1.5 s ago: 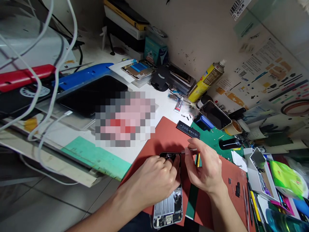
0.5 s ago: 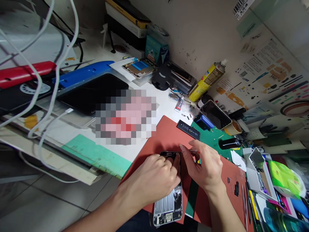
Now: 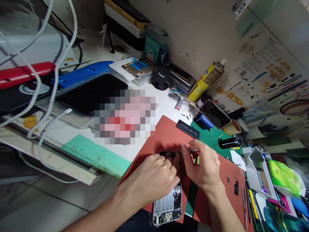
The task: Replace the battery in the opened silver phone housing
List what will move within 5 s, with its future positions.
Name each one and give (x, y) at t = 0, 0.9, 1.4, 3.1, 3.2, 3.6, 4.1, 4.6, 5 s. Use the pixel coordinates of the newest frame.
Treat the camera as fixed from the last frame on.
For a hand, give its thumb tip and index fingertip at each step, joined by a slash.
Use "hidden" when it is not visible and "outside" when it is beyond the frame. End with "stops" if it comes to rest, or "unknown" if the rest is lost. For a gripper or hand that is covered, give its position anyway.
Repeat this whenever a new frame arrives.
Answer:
opened silver phone housing: (168, 189) (167, 189) (172, 189) (168, 178) (168, 177) (171, 182) (170, 182) (179, 192) (175, 188)
silver screwdriver with red cap: (192, 150) (192, 153) (230, 144) (202, 162) (207, 164) (202, 171) stops
small black phone component: (236, 188) (236, 188) (236, 188) (236, 188) (236, 188) (238, 184) (230, 175) (240, 181) (194, 192)
left hand: (173, 171)/(169, 175) (172, 171)/(169, 173) (174, 162)/(181, 152) (175, 153)/(168, 155) (175, 149)/(167, 153) (178, 153)/(172, 151) (177, 153)/(171, 150) (181, 182)/(179, 173) (168, 193)/(177, 191)
right hand: (185, 147)/(186, 146) (185, 147)/(184, 151) (231, 138)/(241, 139) (195, 170)/(194, 169) (199, 172)/(196, 173) (246, 193)/(240, 186) (232, 176)/(234, 179) (241, 179)/(235, 178) (196, 191)/(192, 186)

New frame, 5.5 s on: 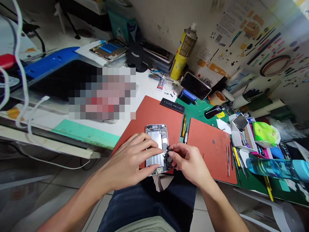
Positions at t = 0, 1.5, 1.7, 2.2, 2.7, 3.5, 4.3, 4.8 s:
left hand: (156, 162)/(164, 154) (162, 151)/(165, 155) (161, 151)/(164, 155) (161, 152)/(163, 157) (159, 150)/(163, 154) (160, 152)/(156, 157) (161, 154)/(156, 159) (161, 158)/(158, 165)

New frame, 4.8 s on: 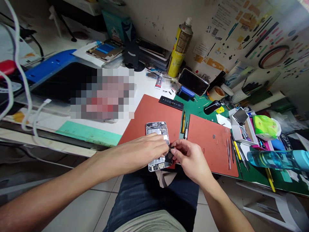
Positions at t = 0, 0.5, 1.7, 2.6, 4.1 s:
left hand: (162, 154)/(159, 161) (165, 154)/(168, 160) (159, 154)/(169, 157) (159, 153)/(170, 154) (161, 166)/(169, 161)
right hand: (172, 149)/(171, 151) (172, 151)/(170, 153) (173, 154)/(168, 152) (171, 156)/(164, 150) (171, 157)/(167, 149)

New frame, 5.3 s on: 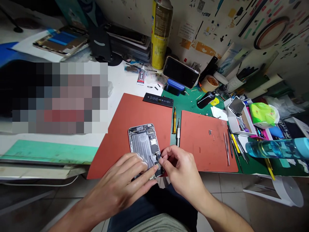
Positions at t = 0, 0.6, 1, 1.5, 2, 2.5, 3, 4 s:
small black phone component: (159, 161) (159, 166) stops
left hand: (151, 175)/(158, 169) (153, 177)/(158, 169) (152, 178)/(158, 166) (146, 169)/(153, 166) (149, 163)/(148, 168) (148, 163)/(152, 167) (146, 163)/(145, 170) (149, 163)/(150, 165)
right hand: (162, 159)/(162, 162) (162, 161)/(163, 163) (162, 163)/(162, 164) stops

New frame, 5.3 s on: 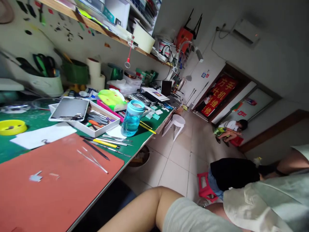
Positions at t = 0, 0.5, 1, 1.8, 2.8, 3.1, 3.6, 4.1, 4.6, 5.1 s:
tiny metal bracket: (54, 175) (54, 175) (54, 175) (54, 175) (54, 175) (54, 175) (59, 178) (33, 192) hidden hidden

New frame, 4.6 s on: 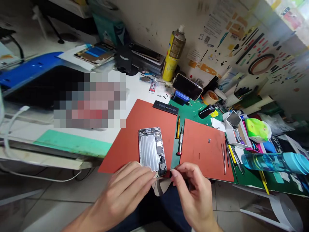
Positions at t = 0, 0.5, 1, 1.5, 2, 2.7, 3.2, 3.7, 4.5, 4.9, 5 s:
tiny metal bracket: (170, 171) (153, 177) (154, 175) (154, 171) (156, 163) (156, 158) (157, 157) (158, 157) (160, 156) hidden hidden
left hand: (147, 178)/(155, 177) (153, 173)/(156, 177) (157, 169)/(156, 176) (160, 165)/(154, 175) (144, 171)/(155, 166) (148, 166)/(156, 164) (145, 160)/(158, 162) (146, 157)/(157, 161) (148, 155)/(160, 159) unknown
right hand: (175, 173)/(174, 173) (161, 184)/(158, 179) (162, 183)/(157, 179) (161, 180)/(158, 177) (161, 177)/(161, 171) (176, 174)/(177, 169) (178, 173)/(176, 171) (179, 172)/(176, 171) (178, 173)/(175, 169) (197, 165)/(191, 162) (213, 154)/(210, 153)

